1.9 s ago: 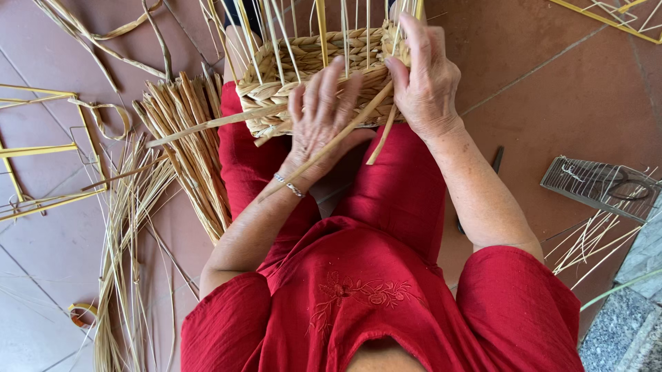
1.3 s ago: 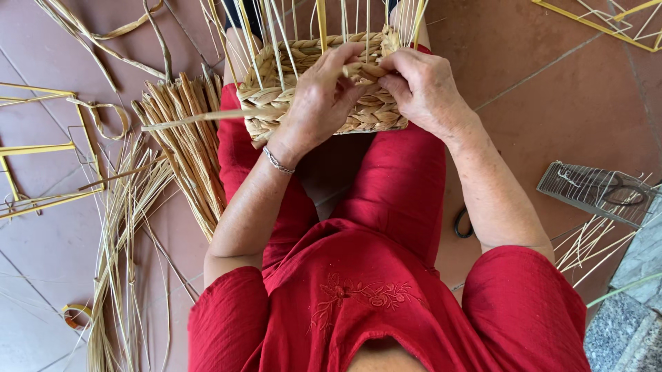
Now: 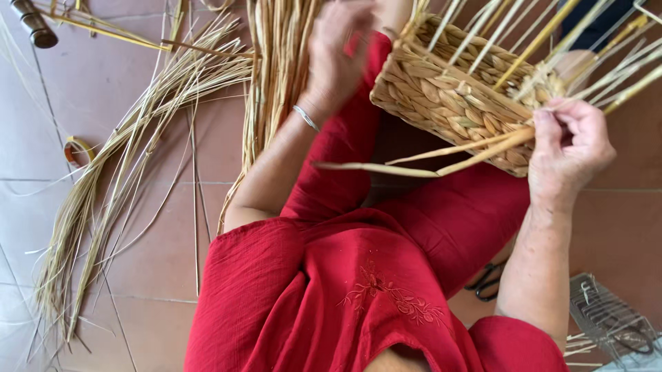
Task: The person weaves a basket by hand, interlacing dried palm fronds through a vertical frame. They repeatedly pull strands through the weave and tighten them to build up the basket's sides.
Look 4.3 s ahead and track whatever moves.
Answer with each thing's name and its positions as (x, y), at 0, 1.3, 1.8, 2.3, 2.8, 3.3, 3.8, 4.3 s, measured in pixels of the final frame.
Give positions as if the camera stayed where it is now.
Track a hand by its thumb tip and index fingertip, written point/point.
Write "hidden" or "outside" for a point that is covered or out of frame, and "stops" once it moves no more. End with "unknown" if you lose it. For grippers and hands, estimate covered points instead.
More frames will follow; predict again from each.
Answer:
woven basket with upright frame: (468, 98) (493, 84) (494, 87) (492, 89) (490, 92) (489, 91) (498, 94) (487, 93)
dried palm frond strand: hidden (362, 78) (371, 87) (376, 95) (369, 95) (372, 101) (391, 97) (342, 119)
left hand: (371, 24)/(375, 13) (510, 99)/(513, 88) (524, 123)/(528, 108) (464, 147)/(521, 127) (527, 112)/(527, 103) (497, 137)/(530, 121) (504, 76)/(510, 69) (518, 91)/(516, 82)
right hand: (540, 109)/(554, 106) (540, 122)/(552, 123) (546, 124)/(559, 125) (546, 101)/(559, 102) (526, 139)/(545, 142) (546, 98)/(580, 86) (519, 126)/(536, 105) (539, 112)/(547, 102)

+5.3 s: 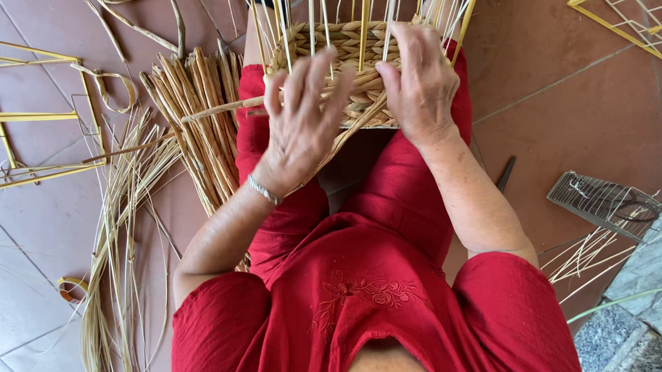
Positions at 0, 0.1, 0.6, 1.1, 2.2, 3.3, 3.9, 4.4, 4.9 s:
woven basket with upright frame: (357, 74) (357, 75) (358, 78) (351, 75) (355, 77) (357, 77) (361, 81) (368, 73) (371, 75)
dried palm frond strand: (331, 151) (313, 144) (199, 100) (261, 12) (386, 14) (258, 37) (194, 118) (206, 104) (222, 110)
left hand: (335, 106)/(340, 82) (353, 146)/(352, 110) (290, 78)/(300, 60) (347, 89)/(359, 63) (334, 74)/(329, 68) (246, 77)/(255, 83) (183, 101)/(201, 103) (260, 120)/(267, 121) (338, 75)/(335, 61)
right hand: (387, 60)/(399, 35) (395, 50)/(377, 46) (392, 88)/(375, 72) (382, 73)/(388, 66) (372, 72)/(380, 52) (430, 73)/(439, 69) (439, 72)/(454, 64) (371, 95)/(361, 71) (369, 74)/(371, 68)

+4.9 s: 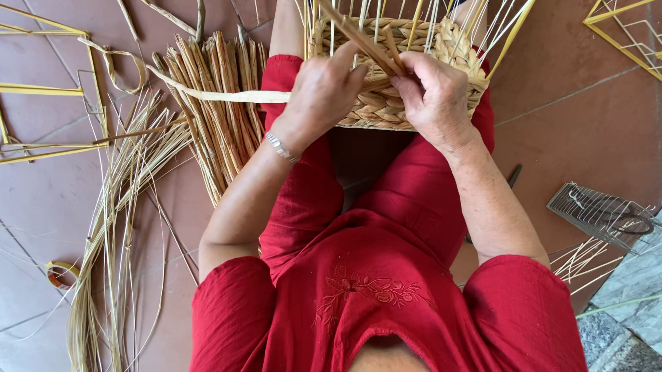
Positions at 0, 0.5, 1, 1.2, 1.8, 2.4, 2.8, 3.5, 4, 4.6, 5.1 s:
dried palm frond strand: (238, 97) (255, 111) (229, 101) (221, 97) (213, 82) (361, 6) (281, 62) (225, 149) (231, 148) (246, 167) (312, 135)
left hand: (359, 71)/(356, 56) (382, 116)/(383, 106) (338, 84)/(335, 73) (335, 93)/(335, 81) (312, 86)/(318, 70) (361, 38)/(357, 9) (301, 68)/(335, 74) (321, 110)/(302, 87) (325, 91)/(318, 87) (334, 93)/(339, 89) (319, 90)/(304, 90)
right hand: (392, 73)/(395, 67) (387, 75)/(389, 64) (374, 68)/(380, 74) (380, 59)/(388, 63) (370, 93)/(365, 71) (377, 69)/(380, 62) (363, 64)/(366, 66) (364, 59)/(371, 48) (341, 83)/(348, 78) (353, 72)/(351, 64) (338, 76)/(339, 77)

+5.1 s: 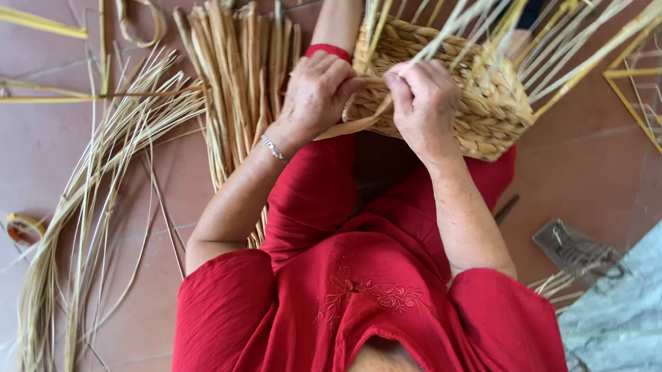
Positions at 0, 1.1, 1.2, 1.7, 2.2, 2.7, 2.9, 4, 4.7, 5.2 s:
woven basket with upright frame: (440, 88) (436, 86) (441, 84) (448, 83) (454, 83) (446, 86) (448, 85) (444, 87) (435, 74) (439, 85)
dried palm frond strand: (352, 126) (315, 124) (336, 110) (282, 102) (277, 99) (268, 62) (280, 60) (260, 132) (286, 108) (220, 139)
dried palm frond strand: hidden hidden (225, 11) (263, 27) (272, 47) (225, 27) (237, 16) (371, 21) (260, 39) (251, 60)
left hand: (369, 83)/(353, 79) outside (336, 32)/(332, 26) (393, 86)/(392, 66) (364, 122)/(366, 90) (349, 55)/(346, 50) (369, 56)/(381, 26) (335, 48)/(335, 36) (214, 18)/(248, 24) (352, 93)/(342, 95)
right hand: (393, 73)/(395, 74) (403, 74)/(410, 64) (402, 75)/(409, 74) (399, 99)/(411, 97) (405, 60)/(418, 34) (388, 75)/(393, 69) (403, 62)/(415, 48) (387, 68)/(392, 41) (455, 77)/(452, 69) (381, 68)/(382, 54)

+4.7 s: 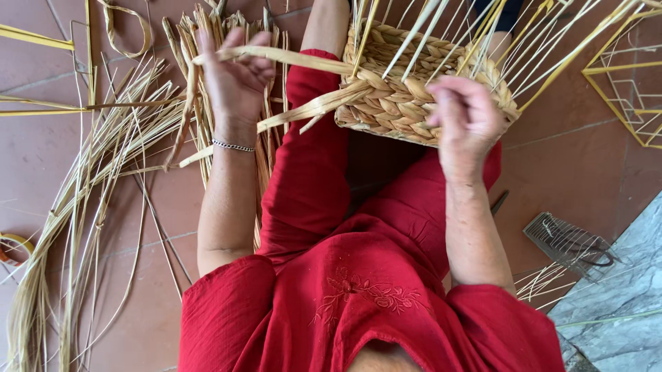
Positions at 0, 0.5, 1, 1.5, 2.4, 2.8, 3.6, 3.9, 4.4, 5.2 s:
woven basket with upright frame: (424, 85) (428, 95) (427, 97) (420, 78) (420, 101) (414, 98) (412, 98) (417, 97) stops
dried palm frond strand: (279, 119) (214, 150) (233, 83) (280, 87) (345, 203) (392, 253) (372, 243) (369, 235) (362, 37) (366, 64)
dried palm frond strand: (253, 52) (245, 72) (213, 55) outside (351, 64) (386, 86) (327, 94) (335, 148) (307, 127) (306, 162)
left hand: (207, 32)/(241, 38) (344, 103)/(335, 106) (325, 59)/(317, 31) (323, 84)/(308, 58) (422, 139)/(430, 127) (466, 99)/(480, 75) (403, 112)/(407, 105) (408, 169)/(437, 115) (440, 109)/(445, 93) (431, 137)/(444, 95)
right hand: (442, 88)/(440, 80) (372, 80)/(372, 66) (363, 68)/(372, 68) (512, 35)/(536, 43) (466, 124)/(482, 114) (488, 121)/(495, 114) (471, 107)/(477, 114) (477, 95)/(493, 88) (469, 122)/(475, 112) (467, 117)/(469, 117)

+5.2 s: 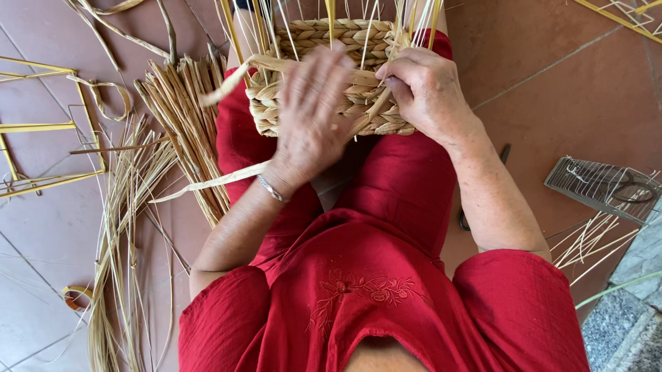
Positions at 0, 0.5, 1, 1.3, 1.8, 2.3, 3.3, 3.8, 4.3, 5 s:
dried palm frond strand: (274, 64) (303, 94) (232, 107) (294, 81) (228, 120) (270, 107) (180, 143) (215, 137) (207, 136) (192, 133)
dried palm frond strand: (243, 174) (300, 153) (222, 178) (162, 118) (261, 55) (243, 107) (163, 97) (344, 10) (354, 3) (336, 56)
left hand: (358, 109)/(347, 65) (305, 111)/(294, 96) (308, 138)/(298, 130) (268, 76)/(268, 75) (364, 48)/(365, 29) (307, 98)/(349, 99) (279, 109)/(273, 108) (324, 57)/(326, 14) (334, 49)/(329, 32) (311, 98)/(314, 92)
right hand: (385, 76)/(386, 76) (383, 60)/(391, 64) (373, 52)/(373, 49) (365, 96)/(365, 78) (373, 87)/(379, 77) (357, 67)/(362, 59) (348, 97)/(349, 77) (347, 62)/(350, 49) (356, 73)/(354, 52) (342, 70)/(357, 71)

